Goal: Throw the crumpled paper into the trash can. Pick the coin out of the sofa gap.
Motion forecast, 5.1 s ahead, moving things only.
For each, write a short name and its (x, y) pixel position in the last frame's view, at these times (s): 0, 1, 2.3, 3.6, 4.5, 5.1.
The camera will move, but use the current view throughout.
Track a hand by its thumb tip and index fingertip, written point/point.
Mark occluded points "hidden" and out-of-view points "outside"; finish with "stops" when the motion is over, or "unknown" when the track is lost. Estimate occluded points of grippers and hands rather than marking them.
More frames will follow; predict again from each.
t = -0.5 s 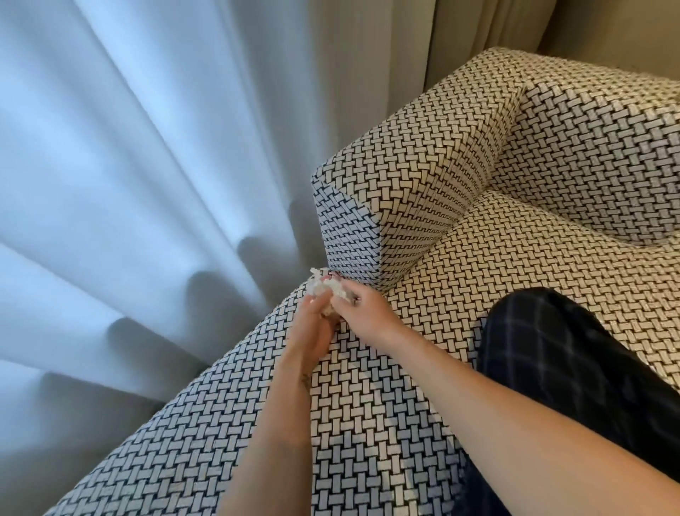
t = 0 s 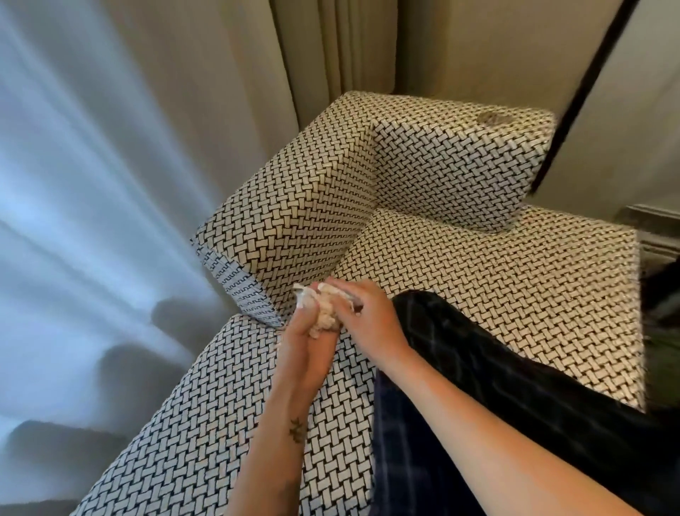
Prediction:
crumpled white paper: (322, 307) outside outside outside hidden hidden
left hand: (327, 306)/(336, 293) (648, 253)/(646, 229) outside (567, 151)/(594, 171) (490, 74)/(490, 77) (477, 122)/(494, 105)
right hand: (331, 297)/(327, 279) (672, 247)/(673, 215) outside (619, 167)/(604, 159) (515, 104)/(508, 92) (497, 118)/(489, 104)

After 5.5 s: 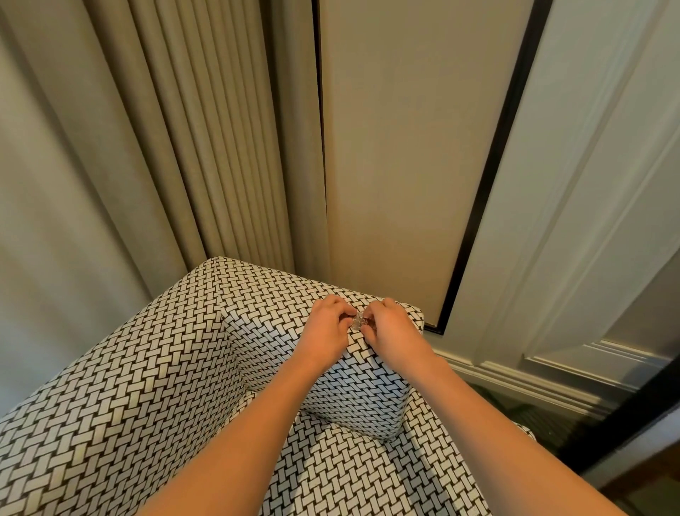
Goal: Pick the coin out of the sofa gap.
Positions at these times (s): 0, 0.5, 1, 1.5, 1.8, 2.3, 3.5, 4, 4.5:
small pile of silver coins: (358, 320) (362, 321) (357, 319) (368, 319) (360, 320) (355, 315) (347, 309) stops
left hand: (348, 313)/(355, 308) (351, 319)/(355, 311) (363, 323)/(364, 311) (366, 324)/(366, 321) (353, 322)/(355, 321) (350, 317)/(351, 315) (338, 319)/(348, 310) (344, 315)/(350, 308) (349, 319)/(349, 309)
right hand: (362, 323)/(364, 315) (369, 331)/(368, 314) (365, 321)/(357, 311) (369, 320)/(366, 310) (375, 326)/(366, 317) (358, 317)/(350, 308) (360, 309)/(350, 309) (361, 311)/(346, 311) (359, 314)/(347, 306)

